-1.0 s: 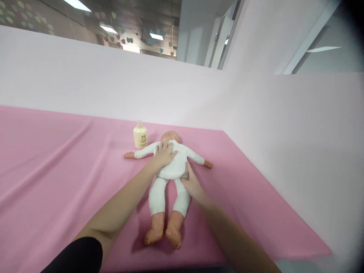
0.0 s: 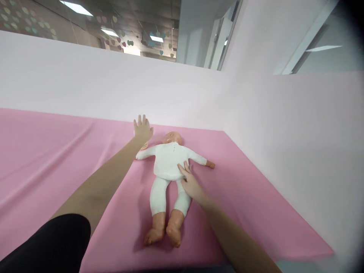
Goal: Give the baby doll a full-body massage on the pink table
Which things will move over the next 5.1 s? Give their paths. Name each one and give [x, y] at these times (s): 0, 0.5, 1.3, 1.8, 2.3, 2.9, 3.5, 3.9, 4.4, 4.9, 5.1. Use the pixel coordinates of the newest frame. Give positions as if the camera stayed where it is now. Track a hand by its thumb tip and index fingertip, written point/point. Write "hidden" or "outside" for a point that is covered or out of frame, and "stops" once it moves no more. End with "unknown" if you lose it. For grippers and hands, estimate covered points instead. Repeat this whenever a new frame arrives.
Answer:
left hand: [152, 128]/[147, 119] [178, 160]/[178, 151] [175, 164]/[179, 157] [173, 159]/[172, 150] [169, 156]/[169, 148] [168, 156]/[167, 147] [177, 168]/[182, 169] [175, 161]/[178, 167] [171, 159]/[177, 153] [170, 157]/[171, 149] [168, 156]/[164, 148]
right hand: [184, 181]/[178, 165] [174, 179]/[171, 164] [170, 156]/[169, 148] [176, 155]/[181, 148] [168, 167]/[172, 155] [169, 165]/[170, 175] [171, 157]/[166, 154] [175, 156]/[177, 148] [169, 166]/[171, 155] [168, 167]/[168, 174] [169, 165]/[172, 174]

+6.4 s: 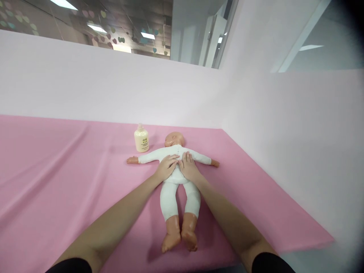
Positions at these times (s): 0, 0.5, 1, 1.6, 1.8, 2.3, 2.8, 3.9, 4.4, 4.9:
left hand: [176, 162]/[182, 162] [175, 160]/[178, 153] [173, 160]/[170, 150] [181, 168]/[185, 169] [179, 165]/[184, 167] [173, 159]/[175, 151] [169, 157]/[168, 148] [179, 166]/[184, 169] [175, 159]/[180, 155] [173, 159]/[176, 151]
right hand: [179, 162]/[184, 154] [174, 169]/[171, 174] [177, 161]/[178, 171] [177, 158]/[172, 152] [179, 157]/[178, 149] [175, 165]/[178, 154] [175, 165]/[172, 172] [178, 157]/[175, 149] [176, 163]/[182, 154] [173, 170]/[167, 167]

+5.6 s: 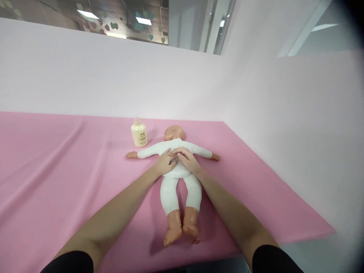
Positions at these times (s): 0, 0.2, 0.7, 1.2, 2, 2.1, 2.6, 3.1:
left hand: [176, 160]/[182, 156] [178, 164]/[181, 167] [178, 158]/[181, 163] [175, 154]/[180, 149] [168, 151]/[165, 143] [168, 151]/[164, 143] [177, 162]/[182, 163] [172, 155]/[176, 148]
right hand: [179, 152]/[175, 156] [174, 157]/[167, 154] [178, 152]/[178, 144] [173, 161]/[178, 150] [176, 157]/[183, 167] [176, 157]/[183, 167] [174, 156]/[168, 152] [184, 150]/[186, 143]

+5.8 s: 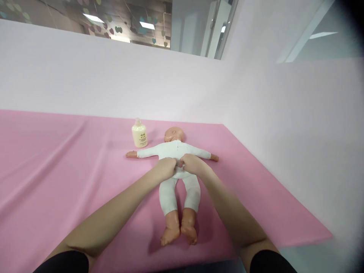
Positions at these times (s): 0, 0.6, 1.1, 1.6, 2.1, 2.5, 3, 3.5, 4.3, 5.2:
left hand: [177, 168]/[176, 168] [173, 162]/[174, 163] [174, 160]/[174, 163] [174, 157]/[175, 157] [175, 156]/[175, 156] [174, 155]/[174, 158] [175, 154]/[175, 154] [174, 154]/[175, 151] [176, 166]/[176, 165] [170, 166]/[173, 164]
right hand: [183, 167]/[178, 168] [183, 162]/[179, 164] [182, 159]/[179, 160] [181, 156]/[178, 155] [180, 154]/[178, 155] [181, 153]/[179, 155] [180, 153]/[176, 152] [182, 152]/[178, 147] [180, 165]/[179, 163] [188, 162]/[182, 161]

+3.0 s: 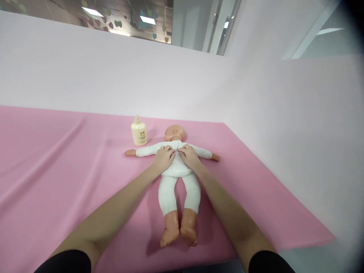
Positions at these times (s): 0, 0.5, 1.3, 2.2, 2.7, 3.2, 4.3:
left hand: [174, 153]/[175, 153] [174, 153]/[175, 150] [175, 165]/[175, 165] [170, 165]/[173, 163] [167, 162]/[171, 163] [170, 154]/[172, 156] [170, 152]/[172, 149]
right hand: [180, 152]/[176, 151] [182, 151]/[178, 145] [180, 165]/[179, 163] [188, 161]/[182, 160] [187, 158]/[182, 159] [185, 154]/[181, 154] [185, 152]/[179, 149]

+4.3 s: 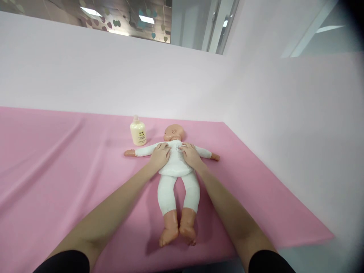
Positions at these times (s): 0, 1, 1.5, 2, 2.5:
left hand: [169, 152]/[171, 149] [174, 165]/[175, 165] [178, 167]/[177, 165] [177, 162]/[176, 163] [176, 157]/[176, 157]
right hand: [184, 151]/[179, 149] [177, 166]/[176, 165] [181, 163]/[178, 162] [181, 159]/[178, 159] [180, 155]/[177, 156]

